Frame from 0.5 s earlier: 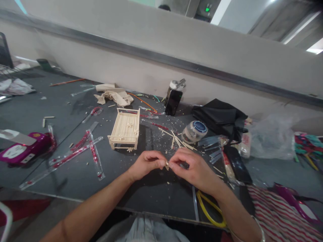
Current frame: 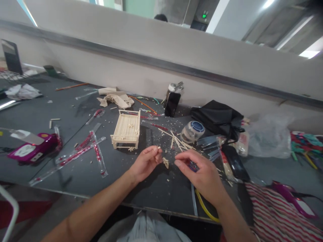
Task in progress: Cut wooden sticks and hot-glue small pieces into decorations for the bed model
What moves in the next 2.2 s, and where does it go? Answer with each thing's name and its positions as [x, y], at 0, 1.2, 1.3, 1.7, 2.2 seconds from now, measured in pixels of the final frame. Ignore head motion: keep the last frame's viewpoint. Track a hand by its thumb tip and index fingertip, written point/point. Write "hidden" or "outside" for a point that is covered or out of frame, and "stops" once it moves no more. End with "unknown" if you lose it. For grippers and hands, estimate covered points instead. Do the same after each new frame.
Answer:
tiny cut wooden stick piece: [159, 148] [174, 169] [169, 156] [165, 143] [162, 140]
blue hot glue gun: [194, 167] [194, 167] [194, 167] [199, 176] [218, 165]
left hand: [158, 148]/[160, 152] [172, 168]/[175, 172] [167, 157]/[169, 162] [164, 144]/[167, 147] [161, 141]/[165, 144]
right hand: [177, 161]/[176, 161] [182, 176]/[180, 171] [194, 173]/[191, 168] [204, 188]/[197, 168] [212, 178]/[208, 170]

